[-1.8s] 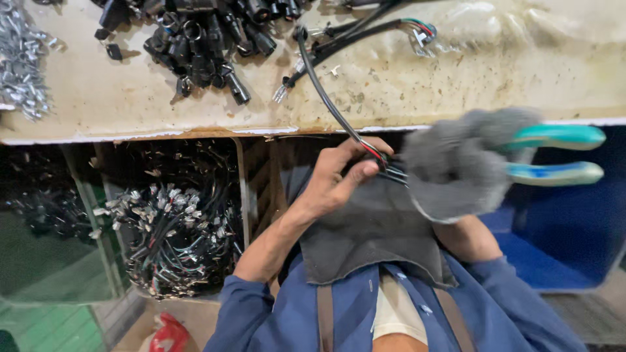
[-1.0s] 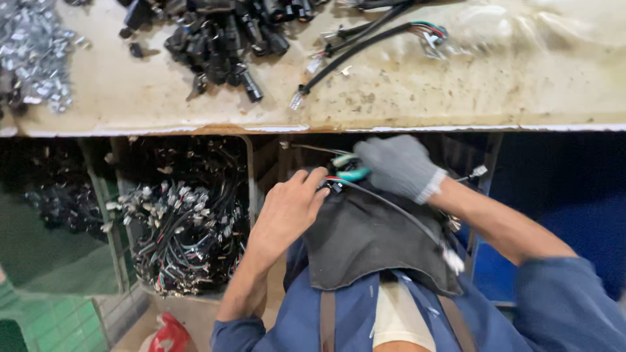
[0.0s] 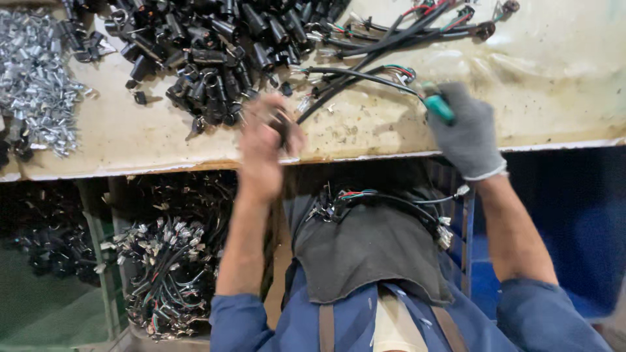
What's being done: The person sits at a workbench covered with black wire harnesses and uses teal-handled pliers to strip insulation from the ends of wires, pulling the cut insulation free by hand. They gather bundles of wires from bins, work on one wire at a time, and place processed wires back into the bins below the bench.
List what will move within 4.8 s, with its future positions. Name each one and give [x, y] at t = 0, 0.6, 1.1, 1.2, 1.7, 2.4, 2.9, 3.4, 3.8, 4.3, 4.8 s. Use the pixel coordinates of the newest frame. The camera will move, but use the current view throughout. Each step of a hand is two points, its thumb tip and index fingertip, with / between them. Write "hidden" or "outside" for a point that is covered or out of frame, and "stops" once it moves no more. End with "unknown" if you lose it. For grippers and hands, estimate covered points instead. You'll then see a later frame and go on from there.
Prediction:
teal-handled pliers: [438, 106] [377, 199] [464, 162] [462, 159] [467, 133] [379, 85] [404, 176] [381, 207] [493, 191] [446, 103] [380, 130]
black wire harness: [364, 76] [326, 125] [330, 138] [329, 132] [335, 136] hidden hidden hidden hidden hidden hidden
black wire harness: [342, 86] [342, 86] [342, 86] [342, 86] [342, 86] [339, 91] [321, 137] [321, 164] [332, 185] [345, 177] hidden
black lock cylinder: [280, 127] [357, 182] [367, 187] [367, 184] [371, 190] hidden hidden hidden hidden hidden hidden
black lock cylinder: hidden hidden hidden hidden hidden [346, 7] [359, 169] [359, 179] [377, 196] hidden hidden
left hand: [284, 137]/[287, 108] [370, 179]/[370, 169] [376, 190]/[376, 170] [379, 189]/[378, 169] [385, 198]/[384, 160] [342, 8]/outside [361, 168]/[364, 159] [373, 176]/[379, 179] [377, 195]/[381, 179] [361, 205]/[366, 172] [336, 134]/[339, 121]
right hand: [420, 114]/[425, 106] [372, 186]/[374, 173] [416, 164]/[427, 164] [420, 163]/[430, 167] [426, 147]/[434, 145] [389, 95]/[396, 75] [384, 162]/[383, 156] [377, 188]/[376, 177] [432, 181]/[430, 197] [415, 114]/[415, 104] [399, 120]/[396, 98]

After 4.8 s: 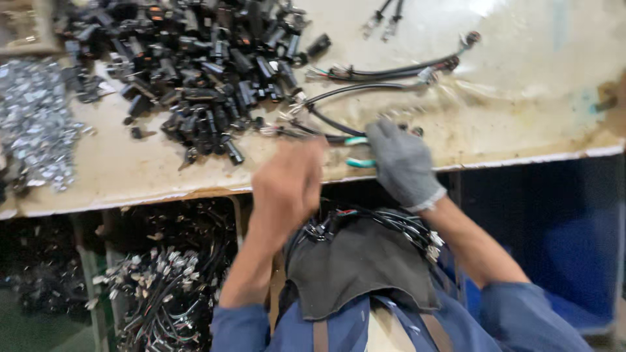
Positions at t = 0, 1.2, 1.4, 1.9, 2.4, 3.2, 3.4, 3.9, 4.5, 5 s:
teal-handled pliers: [362, 153] [375, 232] [391, 188] [431, 150] [365, 120] [377, 160] [383, 152] [377, 148] [405, 165] [387, 200]
black wire harness: [331, 121] [309, 154] [307, 158] [304, 158] [398, 257] hidden hidden hidden hidden hidden
black wire harness: [331, 140] [331, 140] [331, 140] [331, 140] [331, 140] [333, 148] [334, 144] [323, 142] [334, 155] [303, 185]
black lock cylinder: hidden hidden hidden hidden hidden hidden [300, 94] [334, 222] [351, 198] [352, 197]
left hand: [319, 159]/[321, 147] [357, 200]/[365, 191] [355, 201]/[359, 190] [345, 206]/[350, 194] [344, 233]/[350, 206] [279, 76]/[294, 65] [310, 108]/[299, 85] [349, 221]/[344, 215] [354, 200]/[359, 191] [355, 204]/[356, 192]
right hand: [379, 143]/[374, 123] [378, 214]/[375, 199] [380, 180]/[387, 184] [396, 167]/[403, 164] [354, 120]/[356, 105] [391, 155]/[387, 145] [390, 155]/[387, 134] [389, 150]/[389, 139] [383, 173]/[387, 151] [380, 194]/[381, 190]

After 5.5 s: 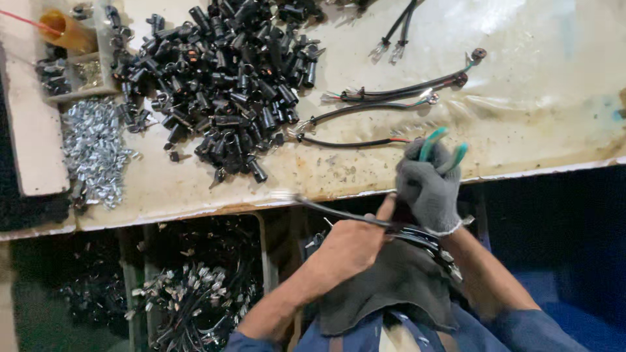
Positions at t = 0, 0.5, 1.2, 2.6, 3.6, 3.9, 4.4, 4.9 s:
teal-handled pliers: [440, 152] [394, 153] [391, 210] [379, 225] [464, 208] [472, 192] [418, 102] [425, 175]
black wire harness: [350, 145] [345, 148] [317, 203] [325, 224] [337, 222] [335, 225] [394, 235] hidden
black wire harness: [364, 107] [364, 107] [364, 107] [364, 107] [364, 107] [364, 107] [360, 107] [367, 142]
black wire harness: [396, 97] [396, 97] [396, 97] [396, 97] [396, 97] [396, 97] [393, 96] [383, 133]
black lock cylinder: hidden [290, 98] [360, 220] [357, 223] [363, 235] [370, 231] hidden hidden
left hand: [375, 240]/[379, 212] [281, 100]/[297, 86] [368, 217]/[375, 209] [365, 217]/[369, 211] [375, 239]/[376, 225] [367, 233]/[370, 214] [350, 237]/[347, 217] [309, 94]/[306, 76]
right hand: [414, 165]/[415, 158] [405, 157]/[411, 146] [376, 218]/[372, 205] [373, 221]/[368, 208] [420, 221]/[423, 217] [441, 210]/[435, 215] [411, 106]/[423, 99] [424, 165]/[428, 154]

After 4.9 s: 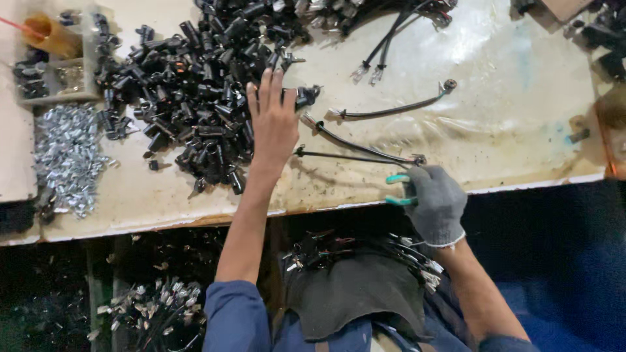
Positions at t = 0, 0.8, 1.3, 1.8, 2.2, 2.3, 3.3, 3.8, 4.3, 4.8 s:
teal-handled pliers: [402, 191] [320, 241] [421, 216] [454, 196] [453, 193] [432, 175] [384, 197] [412, 190] [378, 237] [435, 205]
black wire harness: [347, 157] [279, 187] [299, 201] [311, 209] [311, 209] [319, 206] hidden hidden hidden hidden
black wire harness: [357, 148] [357, 148] [357, 148] [357, 148] [357, 148] [357, 148] [350, 157] [363, 154] [329, 175] [320, 197]
black lock cylinder: hidden hidden [335, 235] [349, 244] [349, 235] [362, 236] hidden hidden hidden hidden
black lock cylinder: [305, 96] [305, 96] [305, 96] [305, 96] [305, 96] [305, 96] [290, 137] [344, 223] [348, 233] [345, 242]
left hand: [293, 110]/[291, 93] [315, 224]/[320, 215] [343, 235]/[346, 220] [355, 246]/[361, 229] [364, 242]/[365, 216] [371, 246]/[368, 207] [295, 143]/[293, 119] [349, 230]/[357, 217] [356, 229]/[360, 228] [352, 240]/[354, 232]
right hand: [401, 181]/[405, 170] [327, 231]/[326, 224] [369, 216]/[379, 217] [427, 211]/[425, 205] [417, 211]/[416, 209] [403, 196]/[402, 192] [397, 194]/[395, 183] [391, 197]/[393, 198] [364, 228]/[365, 220] [400, 218]/[404, 213]

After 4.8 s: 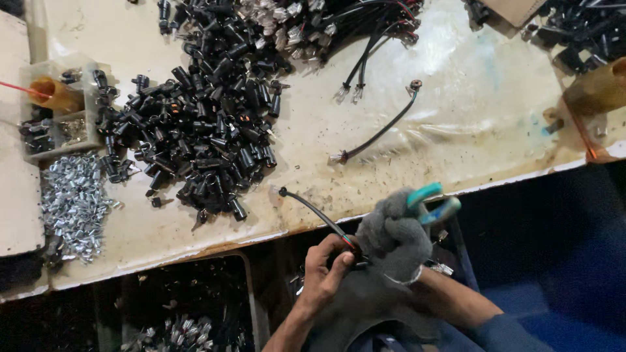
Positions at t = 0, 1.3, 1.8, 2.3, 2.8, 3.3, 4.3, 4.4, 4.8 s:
teal-handled pliers: [428, 207] [399, 175] [398, 212] [432, 208] [382, 106] outside [324, 184] [324, 185] [460, 153]
black wire harness: [383, 130] [350, 149] [319, 197] [314, 203] [385, 255] hidden hidden hidden hidden
bundle of black wire harnesses: [337, 18] [337, 18] [337, 18] [337, 18] [337, 18] outside [345, 118] stops
black lock cylinder: hidden [326, 169] [358, 237] [353, 244] hidden hidden hidden hidden hidden
black lock cylinder: hidden hidden hidden hidden hidden hidden [224, 190] [223, 191] [210, 212]
left hand: [355, 253]/[356, 244] [332, 175]/[327, 161] [369, 236]/[367, 223] [366, 245]/[363, 229] [344, 241]/[336, 221] [230, 184]/[191, 170] [236, 186]/[209, 174] [232, 187]/[209, 176] [216, 219]/[194, 216]
right hand: [397, 224]/[400, 219] [402, 181]/[408, 165] [372, 230]/[372, 220] [395, 221]/[404, 214] [372, 107]/[376, 92] outside [327, 167]/[332, 153] [330, 175]/[327, 158] [419, 154]/[414, 150]

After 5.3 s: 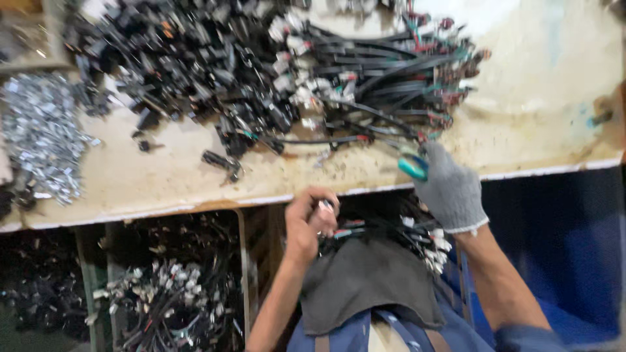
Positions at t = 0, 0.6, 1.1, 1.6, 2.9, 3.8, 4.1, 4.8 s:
teal-handled pliers: [413, 164] [368, 249] [481, 201] [433, 138] [374, 159] [374, 163] [414, 178] [381, 212]
black wire harness: [377, 122] [338, 161] [342, 158] [361, 134] hidden hidden hidden hidden
black wire harness: hidden hidden hidden hidden hidden [363, 136] [351, 149] [308, 166]
black lock cylinder: [323, 207] [349, 218] [356, 213] hidden hidden hidden hidden hidden
black lock cylinder: [219, 161] [219, 161] [219, 161] [219, 161] [223, 159] [253, 203] [345, 216] [347, 212]
left hand: [325, 207]/[330, 201] [353, 214]/[362, 208] [365, 212]/[369, 200] [381, 229]/[379, 187] [231, 162]/[218, 149] [267, 211]/[257, 193] [352, 218]/[356, 205] [359, 221]/[356, 196]
right hand: [414, 167]/[426, 150] [368, 224]/[361, 215] [414, 204]/[422, 204] [399, 153]/[404, 147] [377, 163]/[377, 141] [379, 163]/[381, 146] [383, 193]/[382, 184] [362, 208]/[359, 197]

